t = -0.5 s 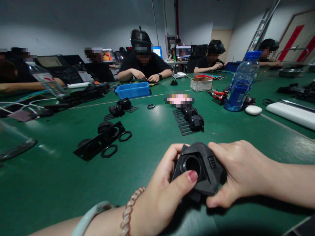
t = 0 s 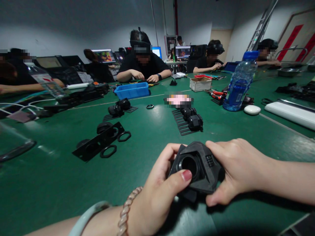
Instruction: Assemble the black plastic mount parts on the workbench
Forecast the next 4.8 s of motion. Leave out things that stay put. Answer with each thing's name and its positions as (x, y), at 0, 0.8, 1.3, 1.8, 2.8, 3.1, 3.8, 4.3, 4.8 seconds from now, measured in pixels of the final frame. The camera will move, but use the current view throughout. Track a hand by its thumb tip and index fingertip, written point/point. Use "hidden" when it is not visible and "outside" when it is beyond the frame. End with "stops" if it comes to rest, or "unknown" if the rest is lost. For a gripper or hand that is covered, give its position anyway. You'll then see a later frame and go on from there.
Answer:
adjustable wrench with red and black handle: (215, 165) (212, 162) (210, 157) (223, 138) (229, 126) stops
black slotted bracket with cable gland: (186, 169) (179, 163) (178, 153) (179, 150) (194, 162) stops
left hand: (190, 172)/(192, 155) (191, 168)/(188, 156) (188, 160)/(186, 147) (181, 159)/(189, 141) (191, 169)/(197, 159) (193, 171)/(195, 165) (193, 171)/(191, 169) stops
right hand: (208, 201)/(211, 160) (206, 190)/(215, 158) (202, 176)/(213, 154) (218, 148)/(225, 139) (203, 178)/(200, 161) (202, 179)/(198, 162) (202, 177)/(198, 162) stops

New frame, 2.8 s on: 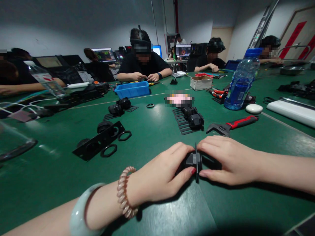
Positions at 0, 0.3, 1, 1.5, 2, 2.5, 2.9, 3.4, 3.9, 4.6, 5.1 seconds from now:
left hand: (193, 169)/(198, 159) (195, 171)/(196, 165) (195, 171)/(193, 169) (196, 170)/(192, 169) (195, 169)/(193, 167) (193, 169)/(193, 163) (200, 180)/(195, 147) (197, 179)/(196, 150) (188, 172)/(192, 161) (188, 171)/(193, 163) (189, 170)/(192, 165)
right hand: (205, 178)/(201, 160) (204, 179)/(199, 162) (204, 177)/(199, 162) (204, 176)/(199, 161) (205, 176)/(199, 161) (203, 176)/(196, 159) (202, 176)/(194, 158) (203, 179)/(193, 155) (203, 176)/(194, 158) stops

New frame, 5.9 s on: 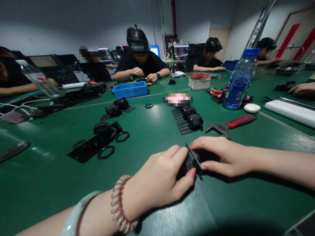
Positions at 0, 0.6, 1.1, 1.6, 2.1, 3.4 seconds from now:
black slotted bracket with cable gland: (192, 162) (195, 165) stops
left hand: (193, 172)/(191, 164) (198, 174)/(189, 159) (199, 175)/(190, 153) (198, 173)/(184, 167) (197, 171)/(181, 171) (182, 153)/(173, 166)
right hand: (205, 172)/(190, 154) (211, 176)/(185, 153) (209, 169)/(186, 150) (208, 169)/(185, 146) (206, 168)/(186, 145) (207, 171)/(195, 156)

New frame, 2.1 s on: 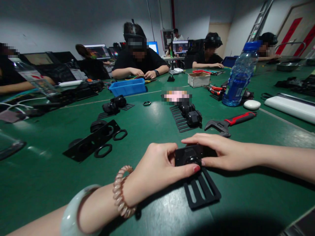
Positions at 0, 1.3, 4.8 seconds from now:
left hand: (194, 169)/(179, 170) (179, 151)/(170, 165) (177, 152)/(168, 165)
right hand: (204, 166)/(184, 143) (205, 170)/(192, 154) unknown

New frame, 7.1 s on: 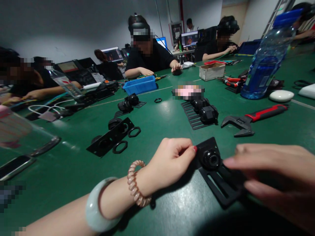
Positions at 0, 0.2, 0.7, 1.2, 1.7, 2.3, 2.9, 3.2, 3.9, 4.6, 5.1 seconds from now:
black slotted bracket with cable gland: (214, 167) (217, 163) (216, 163) (201, 155) (212, 158) (201, 152) (178, 123) (176, 104) (178, 100) (179, 110) (179, 110)
left hand: (196, 150)/(186, 164) (199, 150)/(190, 166) (199, 151)/(190, 165) (187, 135)/(188, 131) (225, 193)/(220, 146) (210, 184)/(202, 167) (195, 151)/(178, 135) (186, 127)/(174, 113) (185, 118)/(174, 105) (127, 146)/(107, 110) (94, 138)/(76, 125)
right hand: (254, 201)/(237, 181) (217, 163)/(204, 131) (216, 170)/(200, 135) (213, 162)/(201, 131) (216, 167)/(202, 142) (215, 158)/(201, 137) (215, 159)/(200, 141) (217, 164)/(202, 144) (224, 177)/(205, 160) (161, 181)/(154, 151) (163, 183)/(156, 150)

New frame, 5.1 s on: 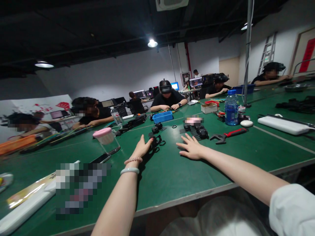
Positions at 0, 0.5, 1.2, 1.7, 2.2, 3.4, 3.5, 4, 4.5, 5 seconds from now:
black flat plate with cable gland: (149, 145) (151, 144) (154, 146) (172, 147) (176, 147) (180, 149) (180, 149) (181, 147) stops
black hexagonal lock nut: hidden (155, 150) (159, 152) (177, 155) (181, 152) (184, 149) (184, 149) (185, 147) (187, 145) (187, 145)
left hand: (152, 139)/(144, 135) (154, 148)/(153, 144) (157, 150)/(156, 147) (172, 151)/(169, 149) (179, 151)/(176, 150) (180, 152)/(179, 143) (180, 152)/(179, 143) (180, 151)/(180, 144) (181, 149)/(180, 143) (182, 149)/(181, 143)
right hand: (181, 154)/(178, 144) (181, 152)/(179, 145) (181, 153)/(179, 145) (182, 158)/(177, 152) (183, 155)/(179, 150) (186, 150)/(185, 148) (187, 151)/(185, 148) stops

